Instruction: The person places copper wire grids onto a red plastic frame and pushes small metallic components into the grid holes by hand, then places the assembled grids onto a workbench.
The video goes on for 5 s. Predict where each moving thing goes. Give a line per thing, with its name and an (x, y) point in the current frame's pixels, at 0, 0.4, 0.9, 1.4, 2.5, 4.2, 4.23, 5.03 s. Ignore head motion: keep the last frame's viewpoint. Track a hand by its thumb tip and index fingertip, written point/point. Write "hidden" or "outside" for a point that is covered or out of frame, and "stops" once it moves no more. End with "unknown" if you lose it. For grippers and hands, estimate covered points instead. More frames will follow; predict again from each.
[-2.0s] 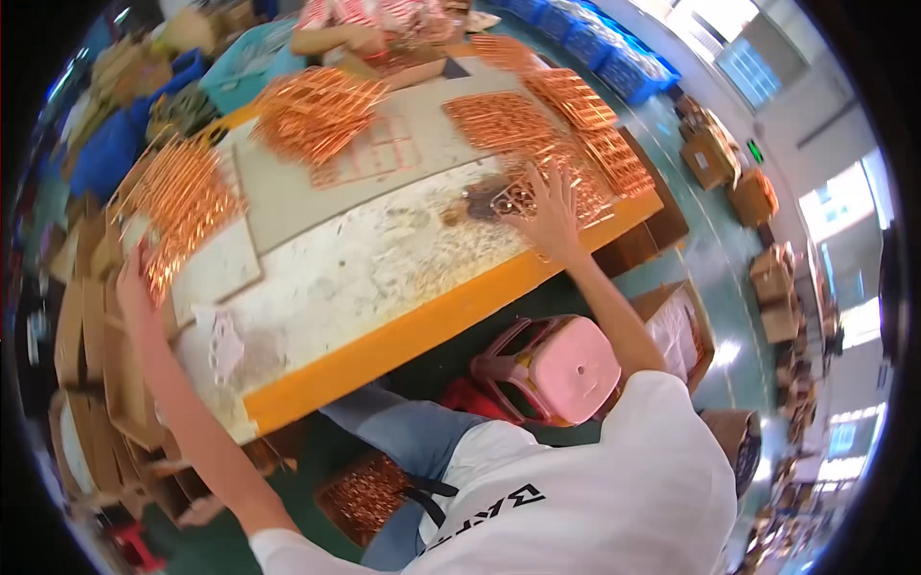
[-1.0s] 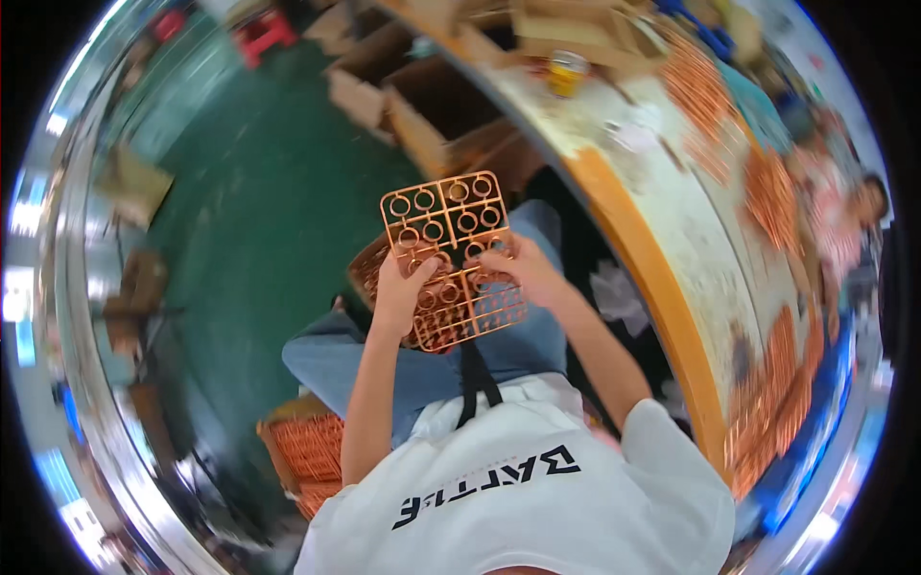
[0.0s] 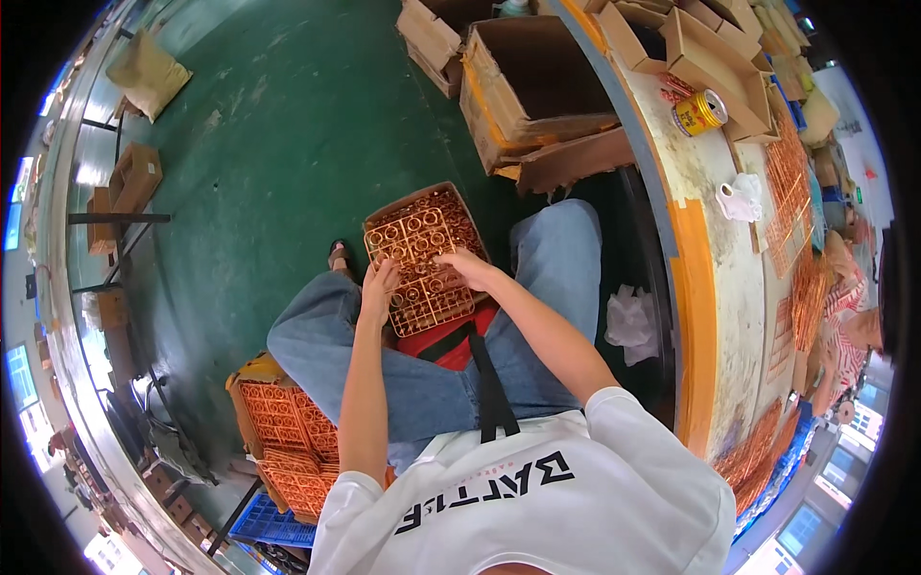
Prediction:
copper ring grid: (420, 270) (438, 277) (438, 275) (437, 278) (428, 285) (420, 283) (421, 284) (422, 272)
right hand: (437, 259)/(438, 258) (439, 233)/(435, 230) (431, 248)/(436, 244) (426, 250)/(439, 252) (437, 275)/(438, 276) (435, 264)/(435, 259) (437, 262)/(439, 258) (440, 271)/(437, 271)

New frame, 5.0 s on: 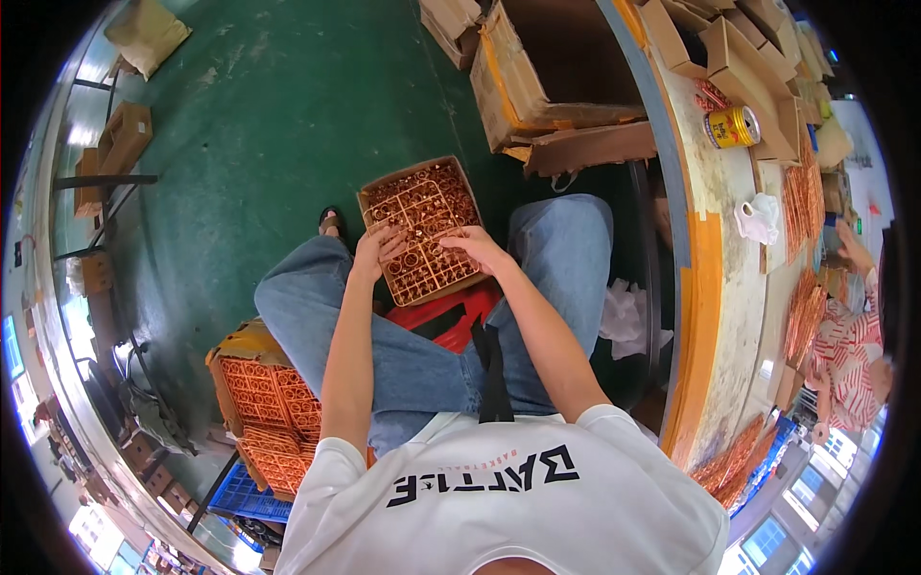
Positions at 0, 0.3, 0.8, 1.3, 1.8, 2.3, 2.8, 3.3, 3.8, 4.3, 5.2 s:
copper ring grid: (422, 241) (420, 231) (426, 231) (442, 222) (733, 275) (823, 231) hidden hidden hidden hidden hidden
copper ring grid: hidden hidden hidden hidden hidden hidden (688, 488) (712, 526) (538, 279) (489, 225) (469, 224)
left hand: (386, 227)/(388, 224) (406, 254)/(403, 247) (407, 249)/(401, 245) (414, 236)/(416, 234) (495, 276)/(527, 270) (540, 246)/(540, 239) (662, 315)/(658, 315) (687, 406)/(688, 404) (497, 296)/(478, 258) (481, 251)/(465, 239) (445, 249)/(437, 233)
right hand: (441, 242)/(437, 241) (439, 240)/(439, 240) (443, 236)/(437, 238) (459, 227)/(462, 211) (786, 276)/(771, 274) (827, 263)/(832, 264) (681, 489)/(684, 499) (695, 537)/(694, 538) (536, 364)/(557, 317) (515, 236)/(510, 228) (492, 227)/(487, 210)

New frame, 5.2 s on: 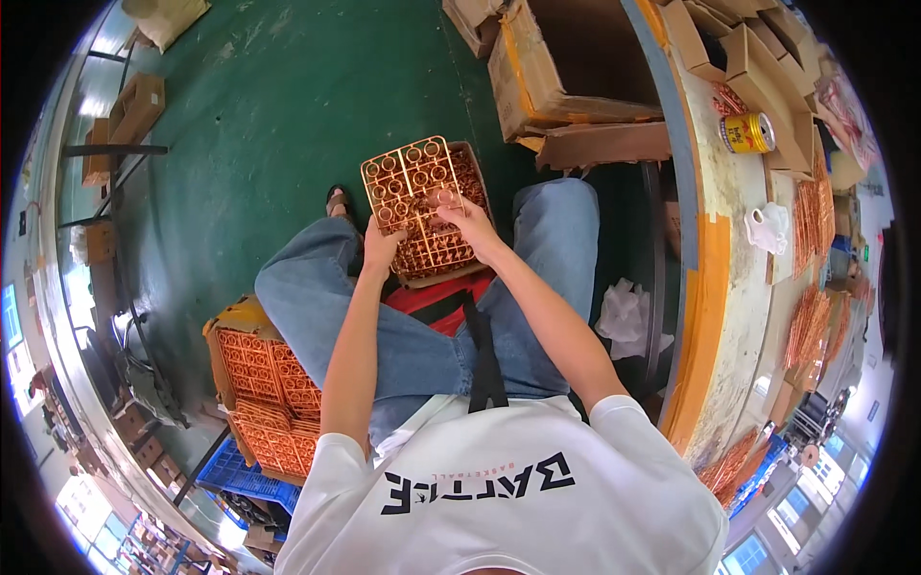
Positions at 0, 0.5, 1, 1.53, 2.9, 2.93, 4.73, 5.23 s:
copper ring grid: (422, 207) (416, 224) (435, 229) (429, 240) (425, 255) (422, 256) (430, 215) (850, 235)
left hand: (398, 231)/(391, 214) (395, 231)/(380, 222) (409, 231)/(397, 217) (402, 215)/(402, 208) (401, 217)/(399, 209) (401, 218)/(400, 211) (356, 206)/(369, 199) (380, 232)/(381, 231)
right hand: (443, 211)/(441, 193) (449, 210)/(436, 215) (456, 211)/(453, 211) (454, 202)/(447, 197) (449, 218)/(447, 209) (449, 215)/(446, 207) (472, 226)/(468, 225) (846, 237)/(846, 236)

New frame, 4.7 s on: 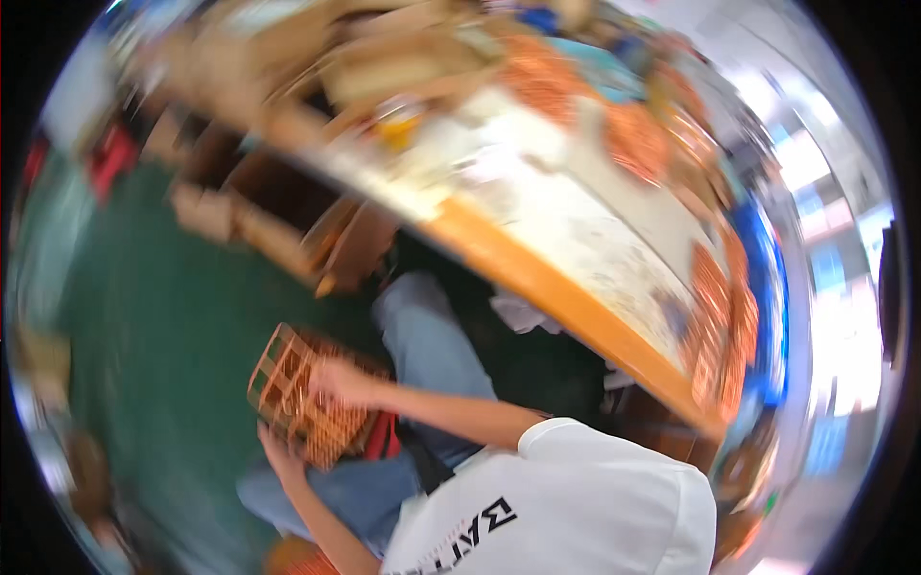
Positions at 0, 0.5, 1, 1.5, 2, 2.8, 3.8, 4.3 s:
copper ring grid: (307, 394) (597, 44) hidden hidden hidden hidden hidden hidden
copper ring grid: hidden hidden (720, 355) (769, 376) (304, 431) (307, 394) (316, 395) (325, 401)
left hand: (266, 424)/(273, 412) (296, 427)/(297, 425) (333, 363)/(330, 362) (448, 318)/(449, 309) (304, 455)/(269, 446) (314, 411)/(302, 407) (309, 417)/(300, 408) (314, 415)/(305, 414)
right hand: (324, 383)/(324, 384) (595, 51)/(597, 49) (710, 323)/(739, 328) (791, 379)/(786, 372) (330, 425)/(315, 413) (326, 390)/(325, 385) (319, 380)/(318, 377) (330, 385)/(331, 382)

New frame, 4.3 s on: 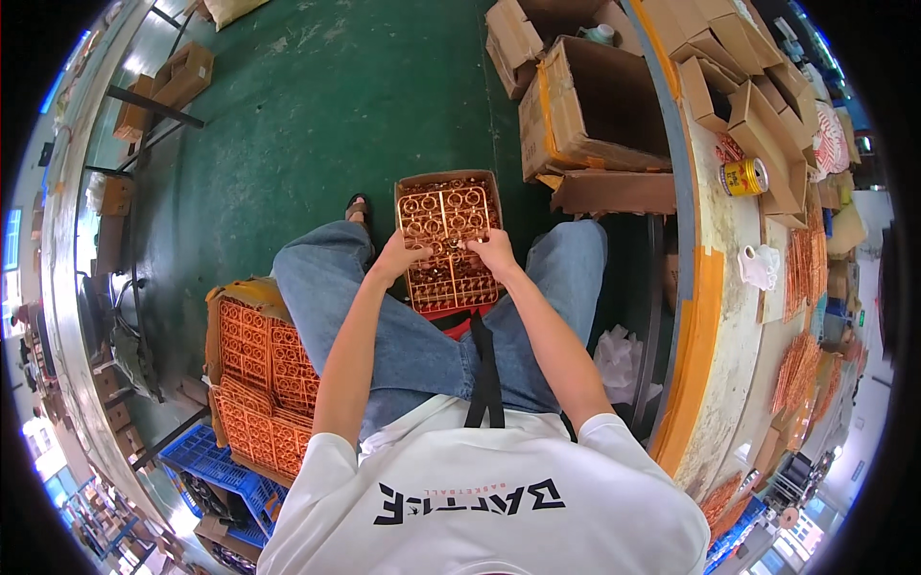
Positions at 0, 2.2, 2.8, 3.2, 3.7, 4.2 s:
copper ring grid: (449, 249) (445, 260) (442, 272) (441, 278) (444, 270) (790, 413)
left hand: (431, 247)/(422, 238) (429, 244)/(429, 236) (417, 223)/(416, 221) (430, 225)/(425, 223) (410, 208)/(421, 211) (660, 144)/(658, 143)
right hand: (466, 243)/(468, 241) (463, 236)/(460, 232) (468, 233)/(465, 230) (457, 224)/(468, 226) (468, 222)/(475, 215) (801, 433)/(800, 422)

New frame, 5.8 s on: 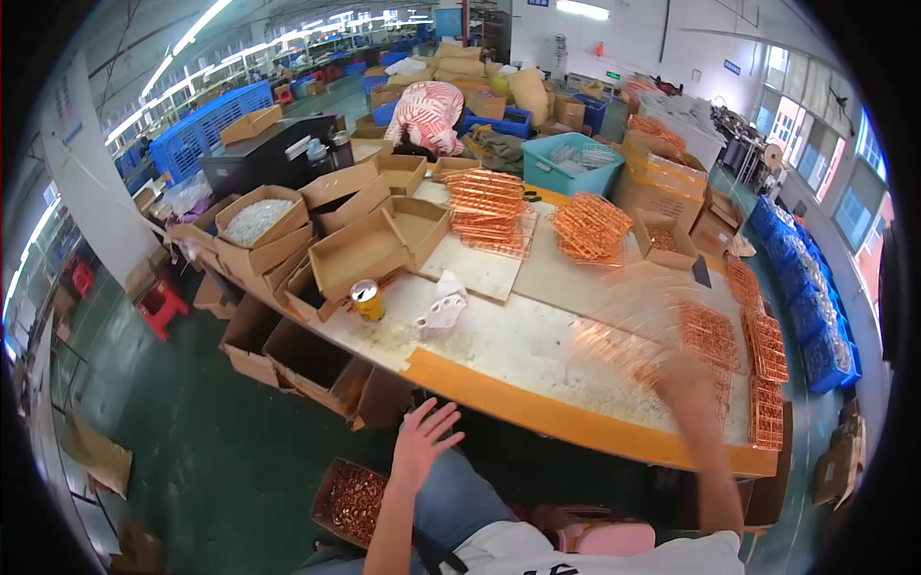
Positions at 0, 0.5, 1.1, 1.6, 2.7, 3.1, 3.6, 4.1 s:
copper ring grid: (633, 328) (327, 534) (345, 527) (350, 525) (362, 520) (365, 525) (366, 523) (368, 538)
left hand: (424, 425)/(438, 415) (335, 556)/(317, 547) (349, 538)/(330, 535) (351, 538)/(338, 537) (352, 532)/(347, 530) (354, 535)/(351, 534) (339, 533)/(344, 527) (344, 536)/(339, 534)
right hand: (654, 395)/(655, 383) (347, 530)/(340, 528) (355, 524)/(356, 517) (365, 516)/(364, 512) (360, 519)/(364, 503) (366, 517)/(364, 507) (348, 504)/(348, 505) (354, 517)/(360, 512)

